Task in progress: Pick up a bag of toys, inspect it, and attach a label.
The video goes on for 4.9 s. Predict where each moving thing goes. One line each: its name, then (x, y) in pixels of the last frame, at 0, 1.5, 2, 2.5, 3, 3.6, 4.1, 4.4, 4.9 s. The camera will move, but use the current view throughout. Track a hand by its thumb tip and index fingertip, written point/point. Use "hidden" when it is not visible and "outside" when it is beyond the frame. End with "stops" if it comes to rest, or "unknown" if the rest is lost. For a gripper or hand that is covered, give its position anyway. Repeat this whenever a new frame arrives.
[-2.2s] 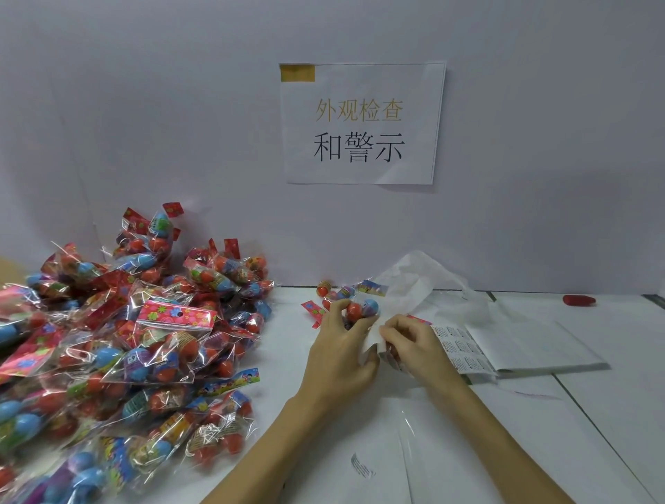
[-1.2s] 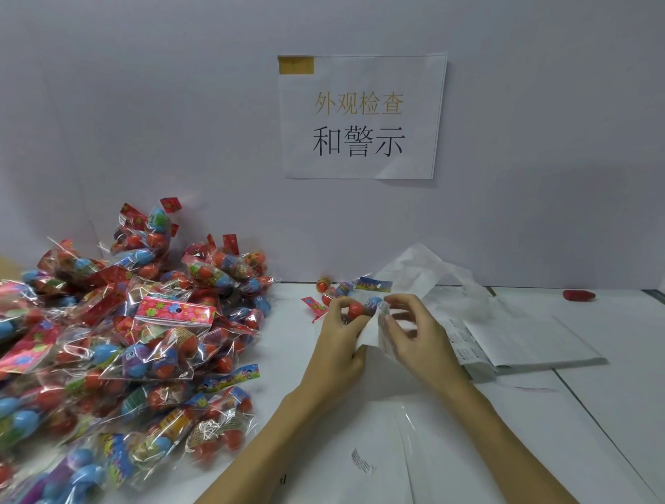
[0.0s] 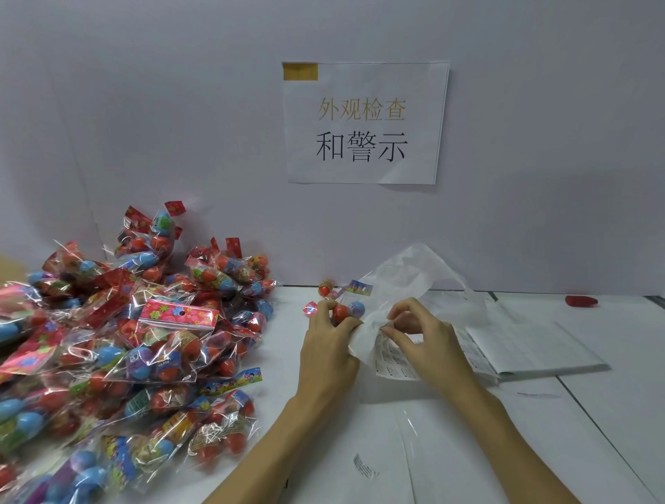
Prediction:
clear bag of toy eggs with blue header: (348, 306) (347, 306) (347, 306) (346, 305) (337, 298) (343, 291) (352, 289) stops
small white printed label: hidden hidden (382, 335) (382, 335) (406, 295) (384, 307) (374, 314) stops
left hand: (370, 337)/(361, 315) (367, 339)/(359, 319) (369, 338)/(360, 319) (367, 337)/(358, 318) (362, 353)/(360, 312) (353, 307)/(352, 282) (354, 304)/(364, 283) (358, 316)/(363, 280) (366, 307)/(364, 279)
right hand: (381, 328)/(392, 322) (385, 332)/(389, 325) (386, 332)/(393, 328) (386, 332)/(388, 324) (415, 300)/(416, 299) (390, 309)/(390, 297) (383, 314)/(407, 275) stops

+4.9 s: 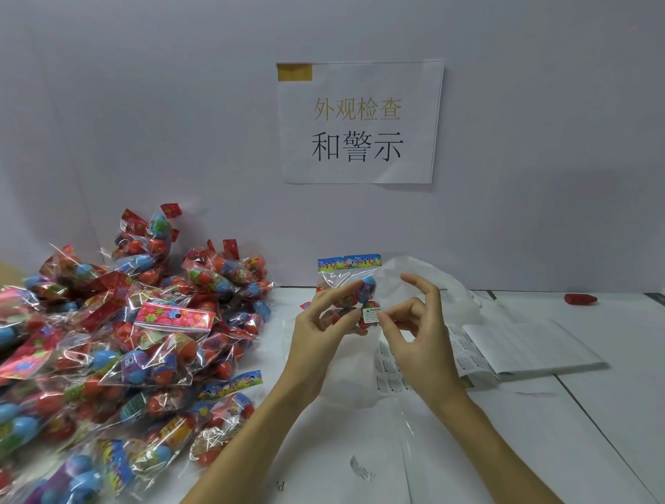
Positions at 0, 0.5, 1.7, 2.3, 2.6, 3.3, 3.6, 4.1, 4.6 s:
clear bag of toy eggs with blue header: (350, 292) (350, 293) (347, 308) (384, 311) (358, 293) (352, 312) (624, 170) hidden hidden
clear bag of toy eggs with blue header: hidden hidden hidden hidden (250, 315) (250, 315) (250, 315) (258, 315) (285, 292)
small white printed label: (371, 315) (371, 315) (369, 328) (371, 340) hidden hidden hidden hidden hidden
left hand: (362, 308)/(359, 280) (370, 314)/(361, 278) (339, 290)/(339, 292) (353, 295)/(367, 298) (338, 291)/(341, 283) (331, 287)/(337, 287) (314, 303)/(310, 286) (271, 329)/(273, 317) (284, 302)/(282, 285)
right hand: (379, 315)/(401, 275) (378, 316)/(396, 281) (374, 318)/(360, 326) (401, 300)/(393, 302) (400, 295)/(402, 293) (365, 322)/(355, 332) (512, 260)/(493, 235) (438, 283)/(414, 283) (402, 305)/(380, 308)

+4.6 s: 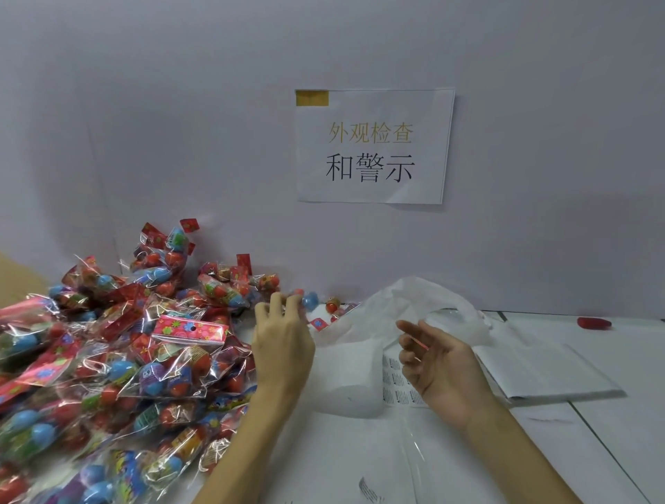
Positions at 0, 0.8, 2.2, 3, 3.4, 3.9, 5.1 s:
clear bag of toy eggs with blue header: (298, 309) (371, 333) (366, 340) (374, 344) (364, 344) (375, 367) (385, 340)
left hand: (295, 318)/(294, 301) (358, 314)/(355, 308) (342, 296)/(358, 308) (354, 311)/(371, 321) (350, 304)/(364, 306) (367, 321)/(367, 319) (356, 313)/(365, 305)
right hand: (413, 324)/(390, 326) (397, 323)/(387, 315) (403, 323)/(382, 319) (403, 321)/(388, 309) (393, 328)/(376, 324) (389, 330)/(377, 335) (408, 317)/(408, 319)

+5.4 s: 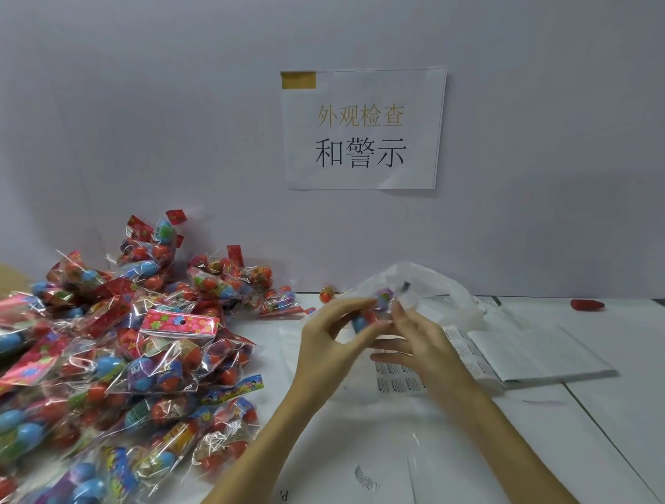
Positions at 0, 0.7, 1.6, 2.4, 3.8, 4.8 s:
clear bag of toy eggs with blue header: (375, 311) (350, 324) (345, 304) (349, 318) (352, 312) (345, 298)
small white printed label: hidden hidden hidden hidden (371, 340) (377, 316)
left hand: (380, 321)/(374, 298) (330, 296)/(322, 289) (349, 313)/(338, 292) (355, 344)/(353, 345) (358, 326)/(369, 333) (371, 311)/(366, 285)
right hand: (393, 305)/(371, 318) (378, 326)/(355, 340) (395, 339)/(387, 321) (370, 357)/(370, 331) (376, 346)/(368, 334) (383, 317)/(395, 285)

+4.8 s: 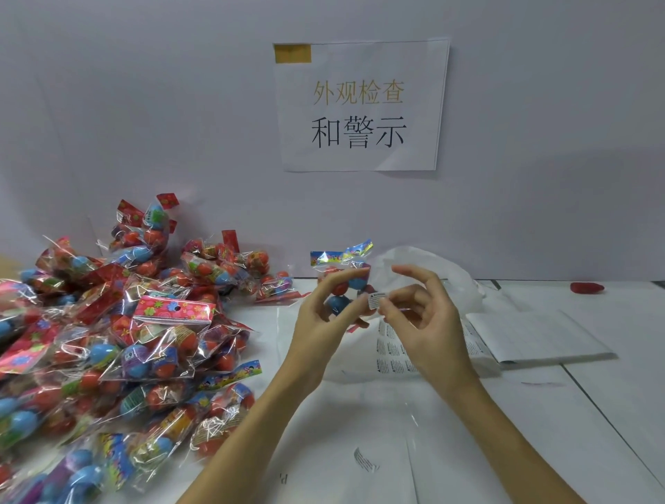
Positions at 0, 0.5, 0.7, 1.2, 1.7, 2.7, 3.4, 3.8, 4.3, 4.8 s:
clear bag of toy eggs with blue header: (344, 282) (346, 282) (348, 283) (352, 287) (356, 282) (379, 319) (364, 294) (378, 293) (360, 316) (389, 310)
small white printed label: (376, 300) (372, 304) (371, 306) (376, 306) (380, 300) (368, 344) hidden hidden hidden hidden
left hand: (370, 295)/(366, 268) (358, 309)/(365, 274) (360, 301)/(366, 275) (372, 305)/(374, 275) (376, 300)/(322, 239) (381, 320)/(379, 297) (347, 286)/(356, 268) (343, 279)/(333, 264) (342, 284)/(354, 288) (366, 299)/(376, 306)
right hand: (383, 301)/(395, 269) (379, 305)/(397, 271) (377, 306)/(394, 273) (376, 306)/(408, 267) (387, 293)/(367, 303) (405, 283)/(393, 272) (412, 286)/(405, 284) (396, 304)/(384, 287) (379, 303)/(374, 287) (415, 280)/(411, 280)

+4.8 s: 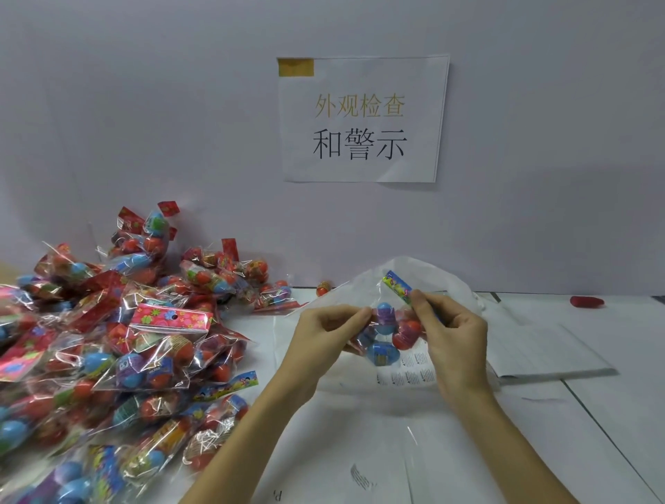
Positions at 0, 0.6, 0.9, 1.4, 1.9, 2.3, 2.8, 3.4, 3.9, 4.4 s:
clear bag of toy eggs with red header: (221, 358) (221, 358) (212, 358) (303, 295) (312, 293) (360, 324) (365, 317) (369, 322) (374, 330) (379, 305)
left hand: (364, 311)/(375, 318) (321, 301)/(322, 297) (264, 346)/(251, 325) (297, 279)/(296, 258) (274, 275)/(282, 253) (325, 285)/(330, 286) (327, 289)/(341, 290) (344, 296)/(336, 283) (340, 298)/(346, 290) (356, 299)/(351, 283)
right hand: (414, 292)/(410, 292) (550, 255)/(516, 228) (466, 280)/(444, 269) (415, 299)/(387, 294) (363, 324)/(345, 315) (374, 319)/(370, 312) (401, 301)/(395, 303) (380, 333)/(392, 288) (396, 300)/(384, 300) (394, 309)/(376, 312)

